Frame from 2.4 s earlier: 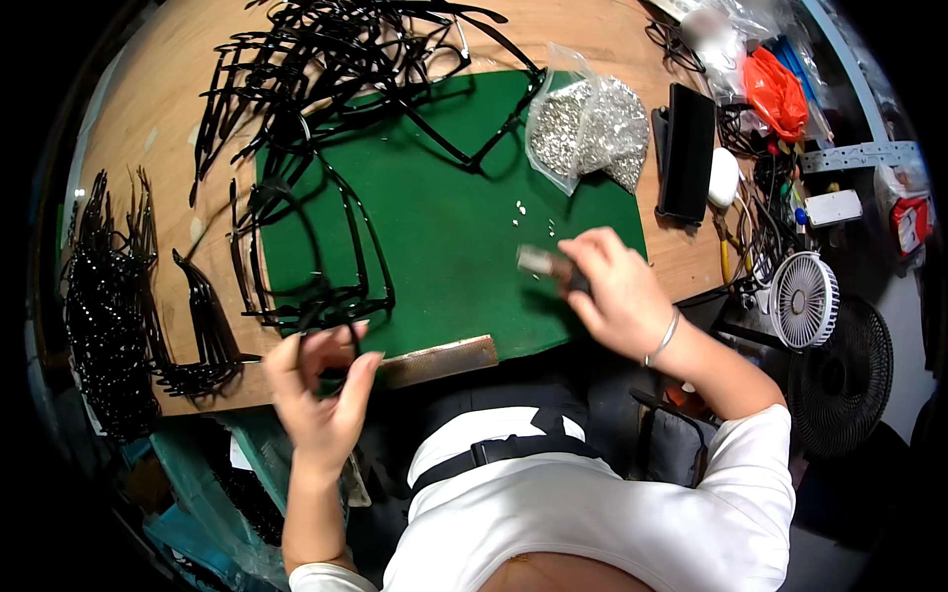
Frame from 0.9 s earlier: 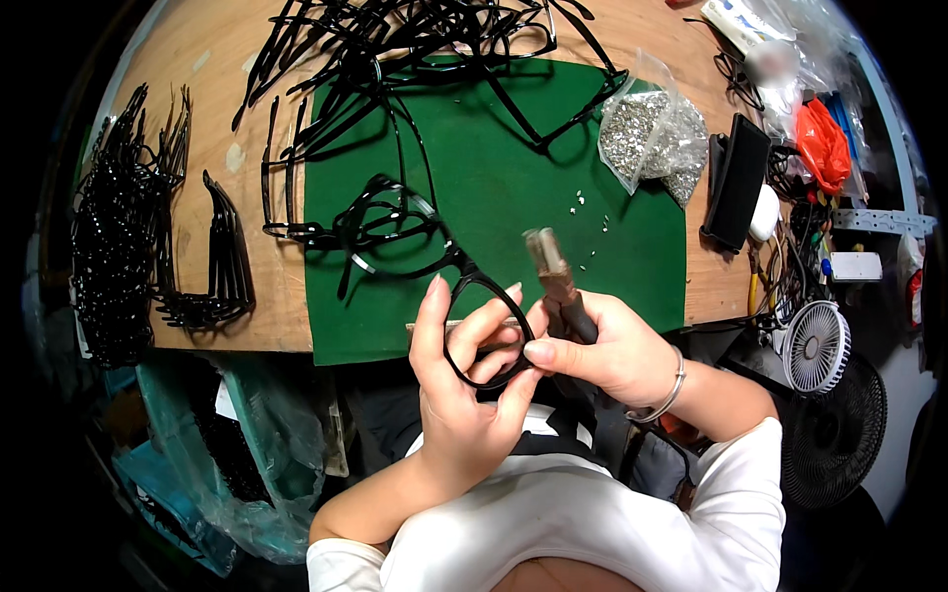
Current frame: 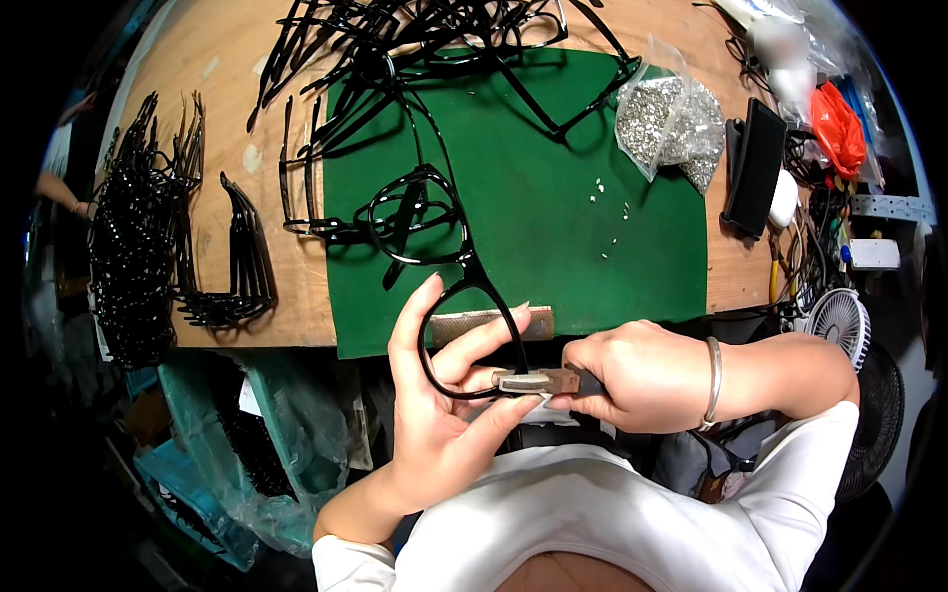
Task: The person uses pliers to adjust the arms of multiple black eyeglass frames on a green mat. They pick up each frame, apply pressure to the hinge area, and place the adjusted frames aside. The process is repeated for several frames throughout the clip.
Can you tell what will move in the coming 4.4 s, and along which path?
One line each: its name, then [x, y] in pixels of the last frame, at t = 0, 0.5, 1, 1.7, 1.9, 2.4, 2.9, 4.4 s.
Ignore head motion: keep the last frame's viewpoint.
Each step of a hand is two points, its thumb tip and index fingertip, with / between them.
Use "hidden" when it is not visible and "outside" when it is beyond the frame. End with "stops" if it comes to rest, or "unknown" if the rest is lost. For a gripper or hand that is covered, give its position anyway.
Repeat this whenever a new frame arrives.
metal pliers with dark handles: [563, 382] [599, 305] [597, 267] [571, 288] [570, 255] [586, 260] [564, 258] [540, 268]
black eyeglass frame: [470, 266] [483, 288] [508, 395] [528, 375] [531, 372] [545, 378] [532, 381] [521, 402]
left hand: [524, 400]/[427, 281] [532, 388]/[455, 295] [478, 383]/[490, 366] [543, 375]/[511, 312] [541, 377]/[513, 309] [557, 392]/[525, 316] [548, 400]/[519, 316] [529, 407]/[506, 329]
right hand: [554, 411]/[584, 387] [606, 321]/[616, 260] [606, 284]/[606, 262] [531, 315]/[538, 297] [525, 297]/[533, 303] [541, 305]/[542, 299] [526, 306]/[520, 298] [508, 327]/[519, 320]

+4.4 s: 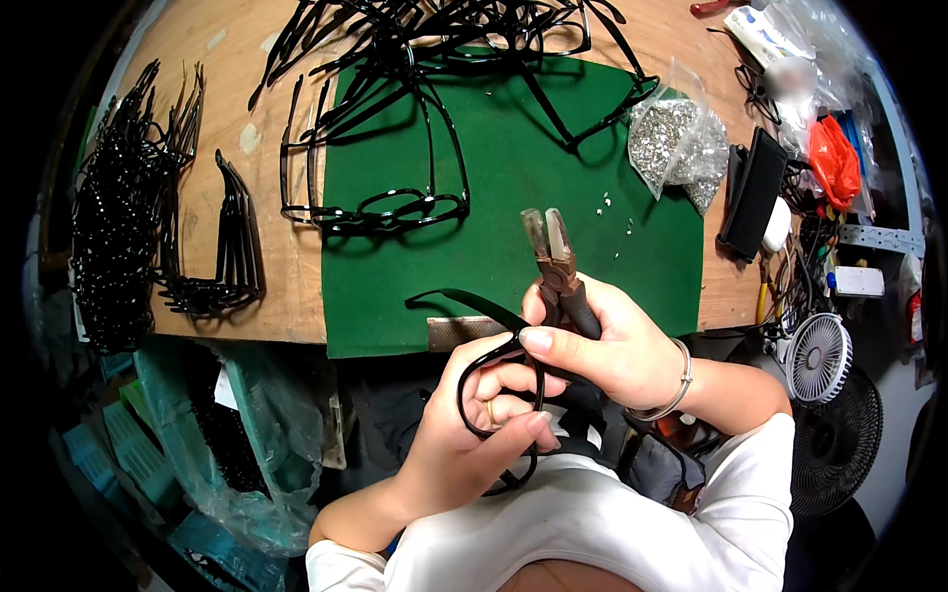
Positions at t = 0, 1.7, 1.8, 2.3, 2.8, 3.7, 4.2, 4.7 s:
metal pliers with dark handles: [560, 277] [571, 358] [580, 326] [589, 277] [579, 271] [590, 290] [631, 223] [627, 222]
black eyeglass frame: [533, 411] [522, 431] [517, 430] [428, 289] [405, 230] stops
black eyeglass frame: hidden hidden hidden hidden hidden outside [382, 268] [400, 339]
left hand: [536, 416]/[515, 336] [513, 443]/[522, 370] [511, 440]/[521, 367] [486, 306]/[485, 255] [421, 173]/[394, 122] outside [426, 286]/[394, 265] [481, 410]/[348, 347]
right hand: [526, 334]/[533, 327] [572, 394]/[588, 375] [573, 359]/[586, 342] [567, 299]/[572, 286] [557, 294]/[564, 278] [601, 305]/[611, 256] [637, 244]/[641, 226] [631, 241]/[641, 229]

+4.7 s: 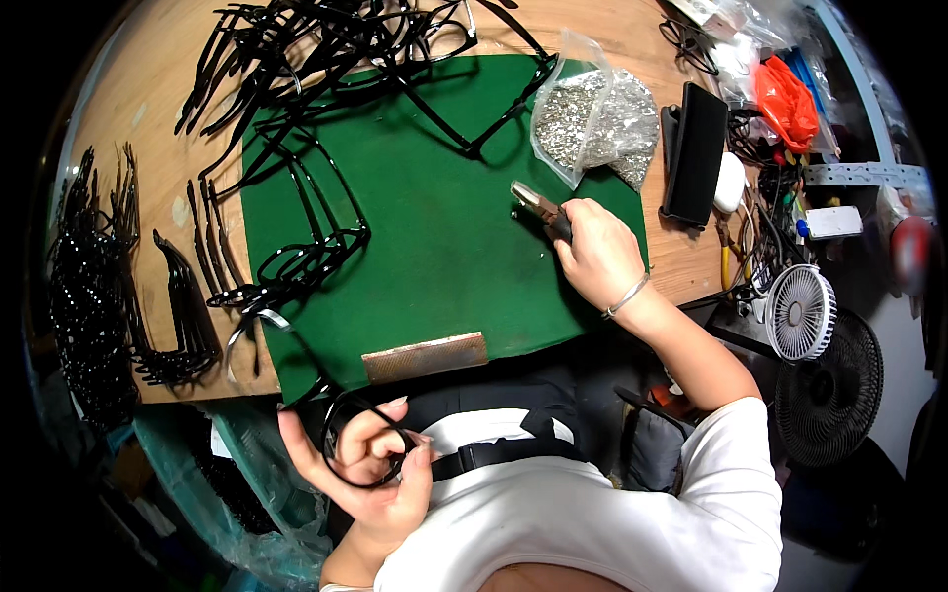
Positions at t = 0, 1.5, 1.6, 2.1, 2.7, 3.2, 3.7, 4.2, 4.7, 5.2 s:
metal pliers with dark handles: [552, 216] [509, 428] [498, 423] [506, 385] [547, 243] [493, 321] [500, 273] [526, 197] [566, 136] [543, 193]
black eyeglass frame: [321, 389] [361, 328] [361, 326] [371, 315] [417, 381] [464, 414] [472, 397] [436, 412] [457, 407] [454, 410]
left hand: [413, 442]/[278, 405] [451, 457]/[315, 344] [447, 456]/[324, 346] [447, 430]/[345, 328] [449, 458]/[382, 357] [473, 409]/[432, 353] [477, 402]/[449, 339] [442, 410]/[413, 352] [458, 406]/[435, 353] [457, 405]/[432, 352]
right hand: [560, 235]/[570, 220] [502, 464]/[506, 444] [501, 468]/[508, 441] [504, 433]/[513, 396] [556, 262]/[559, 244] [452, 352]/[463, 343] [464, 322]/[473, 325] [547, 212]/[537, 190] [577, 166]/[570, 144] [540, 222]/[541, 205]

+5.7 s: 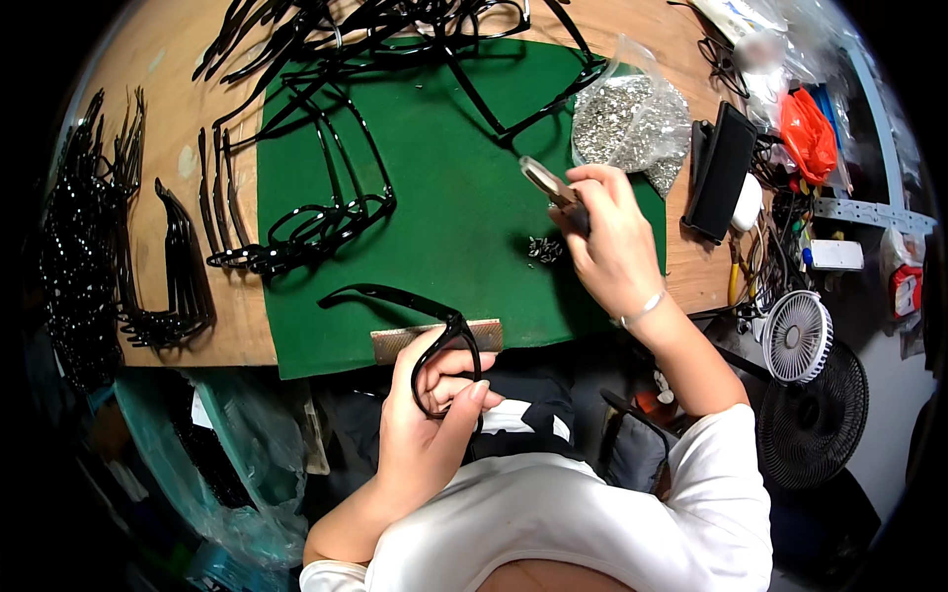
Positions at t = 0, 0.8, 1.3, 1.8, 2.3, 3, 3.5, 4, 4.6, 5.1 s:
metal pliers with dark handles: [569, 204] [512, 262] [533, 378] [526, 367] [542, 269] [529, 276] [529, 290] [526, 306] [536, 263] [574, 277]
black eyeglass frame: [474, 391] [497, 398] [474, 440] [488, 442] [413, 321] [315, 233] [321, 271] stops
black eyeglass frame: [555, 104] [555, 104] [555, 104] [555, 104] [555, 104] [555, 104] [555, 104] [651, 16] [497, 258] [569, 262]
left hand: [476, 390]/[449, 327] [500, 406]/[469, 328] [466, 453]/[473, 391] [480, 451]/[479, 386] [448, 328]/[447, 272] [346, 231]/[311, 193] [473, 194]/[453, 126] [518, 47]/[510, 48] [511, 427]/[413, 290] [585, 376]/[513, 248]
right hand: [568, 227]/[573, 197] [481, 320]/[482, 320] [523, 420]/[528, 395] [524, 406]/[548, 374] [527, 303]/[540, 282] [518, 303]/[534, 280] [522, 315]/[532, 289] [548, 317]/[540, 267] [551, 285]/[549, 259] [576, 246]/[572, 250]

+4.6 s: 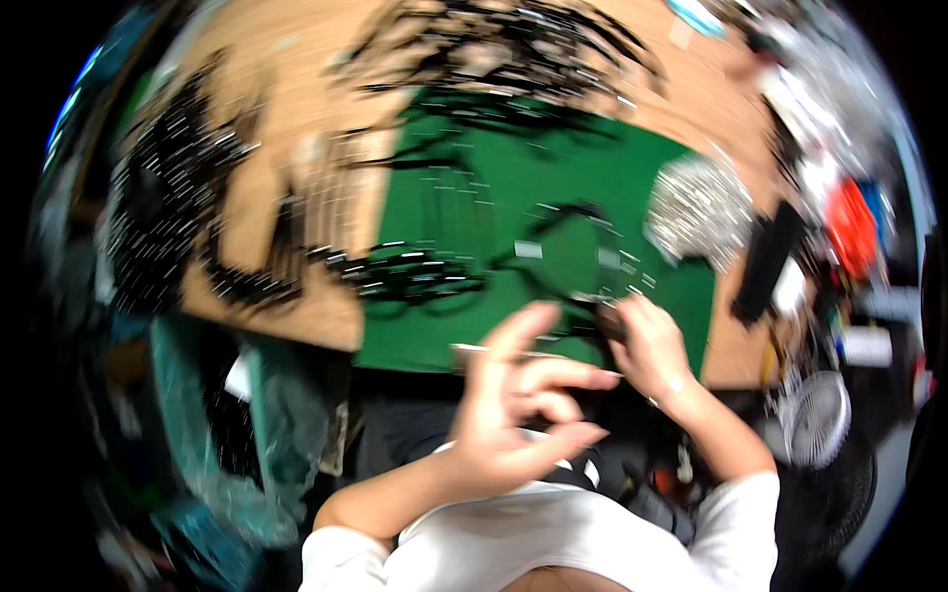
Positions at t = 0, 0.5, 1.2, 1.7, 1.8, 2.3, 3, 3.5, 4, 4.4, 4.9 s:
metal pliers with dark handles: [607, 320] [639, 334] [704, 365] [689, 342] [694, 351] [633, 421] [617, 367] [605, 323] [657, 337] [647, 331] [655, 320]
black eyeglass frame: [587, 303] [655, 302] [628, 269] [640, 273] [631, 275] [620, 299] [569, 396] [567, 425] [590, 416] [588, 442] [548, 442]
left hand: [578, 434]/[539, 304] [639, 409]/[616, 292] [639, 377]/[618, 276] [643, 402]/[611, 272] [636, 413]/[596, 275] [607, 422]/[587, 293] [555, 488]/[552, 381] [562, 434]/[561, 422] [586, 422]/[588, 360] [579, 449]/[586, 377] [544, 445]/[552, 375]
right hand: [615, 341]/[620, 318] [642, 311]/[638, 314] [665, 368]/[667, 363] [668, 376]/[654, 378] [673, 386]/[650, 383] [618, 452]/[632, 435] [617, 379]/[630, 337] [619, 341]/[624, 323] [612, 355]/[611, 357] [617, 375]/[610, 369] [634, 343]/[641, 335]

